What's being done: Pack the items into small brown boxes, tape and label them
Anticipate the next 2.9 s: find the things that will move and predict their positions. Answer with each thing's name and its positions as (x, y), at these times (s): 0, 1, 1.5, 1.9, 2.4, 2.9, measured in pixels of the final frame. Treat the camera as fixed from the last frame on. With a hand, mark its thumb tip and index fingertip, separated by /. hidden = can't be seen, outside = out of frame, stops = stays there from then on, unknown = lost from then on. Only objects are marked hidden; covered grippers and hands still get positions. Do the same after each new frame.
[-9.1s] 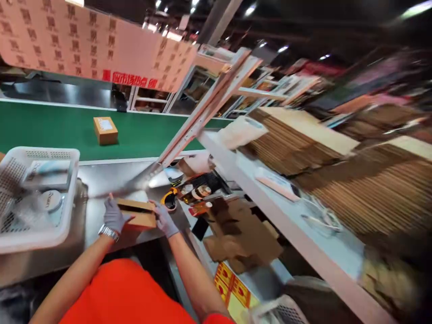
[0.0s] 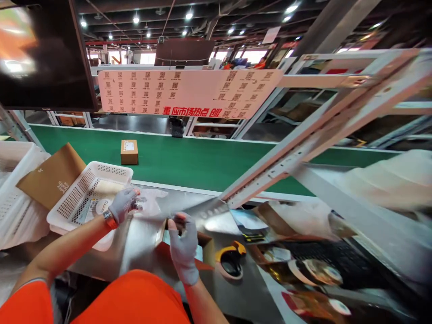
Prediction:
clear bubble wrap pouch: (153, 204) (184, 221) (199, 229) (197, 239) (189, 241) (189, 246)
round red and white item: (103, 207) (137, 209) (154, 211) (203, 245) (196, 244) (196, 249)

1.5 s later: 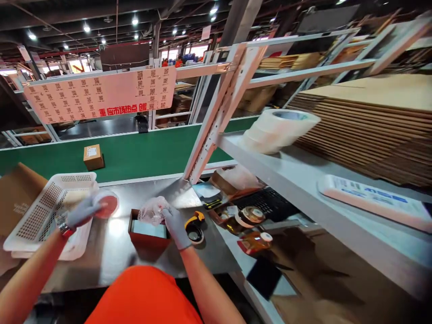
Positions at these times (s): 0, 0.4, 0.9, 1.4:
clear bubble wrap pouch: (153, 211) (149, 219) (146, 223) (145, 227)
round red and white item: (105, 205) (147, 222) (146, 223) (145, 227)
left hand: (107, 202)/(109, 199) (150, 223)/(152, 223) (147, 222)/(146, 219) (140, 215)/(142, 217)
right hand: (161, 208)/(161, 214) (155, 221)/(152, 226) (152, 228)/(152, 233) (153, 226)/(149, 229)

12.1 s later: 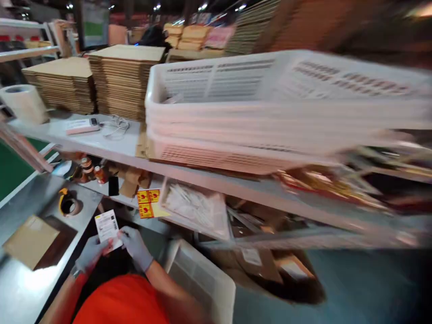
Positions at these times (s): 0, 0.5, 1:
white shipping label: (108, 230) (104, 236) (104, 238)
right hand: (113, 233)/(116, 239) (121, 242)/(119, 246) (120, 245)/(118, 250)

